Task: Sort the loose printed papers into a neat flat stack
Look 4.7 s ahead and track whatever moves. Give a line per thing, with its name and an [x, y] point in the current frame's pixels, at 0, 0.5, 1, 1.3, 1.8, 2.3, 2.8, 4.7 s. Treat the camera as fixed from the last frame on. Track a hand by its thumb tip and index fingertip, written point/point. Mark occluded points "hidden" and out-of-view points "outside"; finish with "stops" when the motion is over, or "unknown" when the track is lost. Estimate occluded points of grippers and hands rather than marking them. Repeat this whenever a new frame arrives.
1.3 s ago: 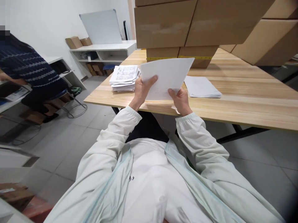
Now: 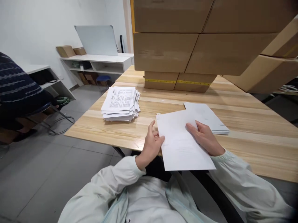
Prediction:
white paper set with sparse text: [183, 140] [203, 151] [197, 153] [197, 155] [188, 140] [184, 137] [181, 143] [206, 117]
left hand: [166, 137]/[157, 122] [167, 132]/[169, 129] [167, 121]/[169, 121] [169, 129]/[172, 140] [172, 137]/[177, 139] [170, 136]/[174, 137] [170, 136]/[172, 136] [195, 114]/[191, 107]
right hand: [186, 124]/[186, 130] [200, 129]/[200, 133] [195, 134]/[192, 136] [194, 134]/[191, 136] [186, 128]/[187, 132] [192, 101]/[192, 103] [154, 108]/[152, 108] [219, 116]/[216, 114]

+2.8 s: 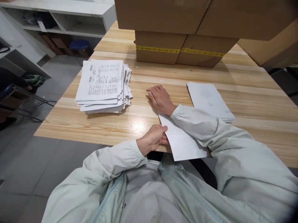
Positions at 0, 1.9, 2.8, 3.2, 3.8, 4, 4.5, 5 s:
white paper set with sparse text: [183, 140] [210, 102] [212, 99] [210, 103] stops
cream stapler: [155, 103] [161, 105] stops
left hand: [168, 129]/[171, 130] [199, 99]/[194, 90] [193, 116]/[203, 115] [197, 122]/[200, 123] [201, 126]/[200, 124] [202, 128]/[202, 126] [114, 98]/[114, 94] [111, 100]/[110, 93]
right hand: [149, 93]/[146, 93] [225, 100]/[221, 97] [211, 114]/[207, 115] [208, 118]/[205, 117] [203, 117]/[206, 117] [203, 117]/[202, 116] [161, 113]/[157, 109] unknown

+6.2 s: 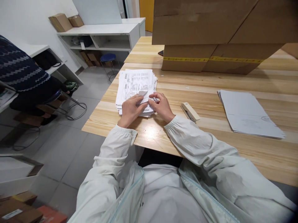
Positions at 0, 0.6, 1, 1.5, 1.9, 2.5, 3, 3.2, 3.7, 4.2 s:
paper set with printed tables: [136, 85] [136, 86] [158, 112] [196, 138] [193, 136] [201, 137] [221, 137] [200, 136] [205, 131] [194, 136]
left hand: [145, 103]/[145, 98] [137, 97]/[138, 99] [169, 136]/[176, 131] [171, 121]/[186, 122] [167, 122]/[187, 123] [167, 124]/[185, 126] [163, 123]/[174, 121] [166, 123]/[177, 121] [180, 131]/[184, 124] [176, 128]/[181, 128]
right hand: [149, 101]/[149, 98] [149, 96]/[148, 97] [166, 109]/[166, 112] [206, 140]/[203, 129] [205, 141]/[218, 123] [215, 135]/[209, 137] [240, 130]/[231, 140] [217, 133]/[221, 147] [212, 135]/[212, 129] [212, 136]/[210, 133]

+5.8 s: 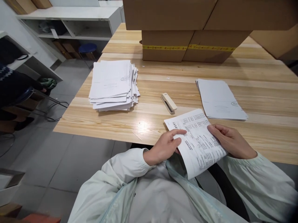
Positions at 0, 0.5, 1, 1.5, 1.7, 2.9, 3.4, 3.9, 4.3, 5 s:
paper set with printed tables: [196, 141] [195, 132] [196, 133] [194, 137] [193, 140] [229, 88] [220, 100] stops
left hand: [182, 140]/[187, 134] [175, 128]/[181, 121] [176, 126]/[180, 120] [176, 126]/[180, 120] [177, 126]/[180, 120] [151, 119]/[149, 112] [152, 120]/[151, 114] [122, 94]/[119, 87] [116, 89]/[117, 91] [120, 93]/[120, 88]

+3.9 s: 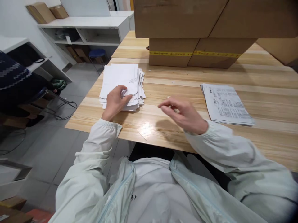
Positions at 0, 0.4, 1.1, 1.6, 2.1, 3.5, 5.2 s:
white paper set with oval stamp: [120, 79] [118, 80] [117, 80] [119, 79] [140, 103] [189, 123] [181, 112]
left hand: [129, 95]/[126, 89] [124, 91]/[125, 92] [128, 94]/[127, 89] [120, 89]/[123, 92] [146, 128]/[149, 128] [145, 117]/[148, 116] [155, 113]/[145, 96]
right hand: [163, 106]/[159, 107] [137, 92]/[136, 92] [134, 94]/[136, 94] [137, 92]/[136, 91] [149, 97]/[147, 106] unknown

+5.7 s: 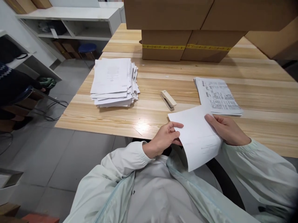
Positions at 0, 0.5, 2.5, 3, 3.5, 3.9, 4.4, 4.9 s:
white paper set with oval stamp: [196, 136] [193, 122] [221, 91] [216, 92] stops
white paper set with faint text column: [112, 76] [112, 76] [112, 76] [111, 74] [131, 87] [148, 112] [148, 117] [148, 114]
left hand: [182, 134]/[184, 127] [178, 126]/[180, 116] [118, 97]/[121, 94] [119, 91]/[118, 88] [136, 111]/[139, 108] [159, 127]/[154, 124] [161, 123]/[152, 118] [161, 122]/[152, 117]

